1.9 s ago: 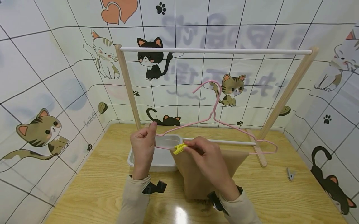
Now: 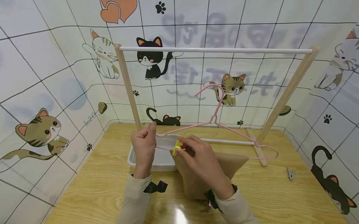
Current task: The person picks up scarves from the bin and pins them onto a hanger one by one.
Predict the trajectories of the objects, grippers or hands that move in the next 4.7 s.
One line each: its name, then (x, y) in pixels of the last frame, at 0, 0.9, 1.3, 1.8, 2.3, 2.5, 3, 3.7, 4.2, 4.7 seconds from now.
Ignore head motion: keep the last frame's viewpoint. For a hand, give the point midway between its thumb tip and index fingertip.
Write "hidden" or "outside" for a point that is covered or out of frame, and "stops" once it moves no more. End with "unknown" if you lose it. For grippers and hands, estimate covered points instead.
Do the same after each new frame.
brown fringed scarf: (197, 182) (199, 178) (203, 175) (206, 173) stops
right hand: (178, 145) (184, 144) (195, 144) (206, 146) (229, 140) (238, 139) (265, 135) (308, 140) (303, 153) (296, 162)

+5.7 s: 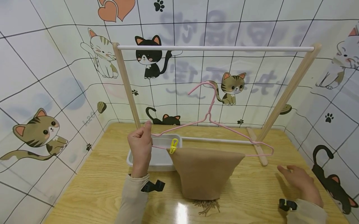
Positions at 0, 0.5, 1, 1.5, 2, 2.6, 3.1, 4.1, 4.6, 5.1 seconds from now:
gray clothespin: (292, 174) (292, 174) (292, 174) (292, 175) (295, 171) (300, 164) (306, 153) (308, 144) (300, 143) (292, 142)

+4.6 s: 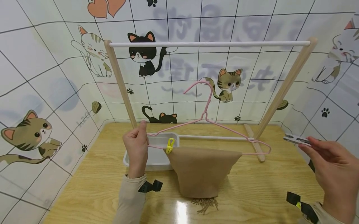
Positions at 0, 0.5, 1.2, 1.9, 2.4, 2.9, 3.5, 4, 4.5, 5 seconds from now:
gray clothespin: (297, 140) (289, 140) (276, 141) (268, 142) (261, 144) (255, 147) (247, 151) (242, 152) (239, 155) (240, 155)
right hand: (310, 143) (303, 142) (289, 143) (281, 144) (272, 145) (266, 149) (257, 153) (250, 154) (246, 155) (244, 154)

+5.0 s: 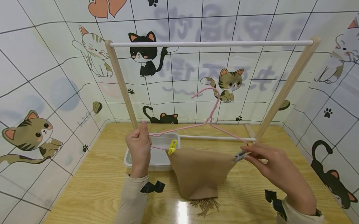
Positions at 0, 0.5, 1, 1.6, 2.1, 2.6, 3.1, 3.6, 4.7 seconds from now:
pink wire hanger: (210, 122) (205, 116) (205, 117) (204, 118) (208, 121) (211, 122) (218, 120) (222, 112) (224, 106)
brown fringed scarf: (201, 174) (202, 172) (203, 173) (201, 174) (203, 175) (206, 177) (216, 175) (220, 171) (220, 164)
yellow clothespin: (173, 147) (171, 146) (171, 145) (170, 146) (172, 146) (175, 147) (183, 145) (188, 138) (191, 129)
gray clothespin: (241, 156) (242, 149) (243, 151) (241, 150) (244, 153) (248, 156) (259, 154) (263, 151) (260, 145)
left hand: (147, 133) (146, 132) (146, 132) (144, 132) (147, 133) (151, 132) (136, 113) (120, 97) (129, 96)
right hand: (245, 155) (254, 146) (263, 137) (250, 144) (257, 149) (255, 147) (271, 149) (277, 147) (283, 140)

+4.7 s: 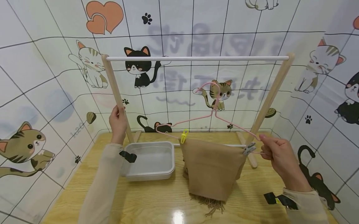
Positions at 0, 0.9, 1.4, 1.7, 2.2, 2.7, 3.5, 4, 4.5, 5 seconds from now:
pink wire hanger: (214, 114) (212, 104) (212, 102) (211, 99) (210, 96) (210, 92) (206, 85) (202, 83) (200, 79) (199, 83)
brown fringed scarf: (213, 169) (212, 159) (213, 155) (213, 152) (213, 148) (212, 145) (203, 139) (198, 137) stops
yellow clothespin: (184, 136) (185, 126) (186, 123) (186, 120) (186, 117) (186, 113) (179, 107) (175, 105) (172, 102) (173, 105)
gray clothespin: (249, 149) (247, 137) (246, 134) (245, 132) (245, 128) (243, 125) (235, 119) (230, 117) (226, 114) (225, 117)
right hand: (268, 144) (262, 131) (262, 126) (262, 124) (261, 119) (262, 116) (253, 111) (247, 109) (245, 106) (243, 108)

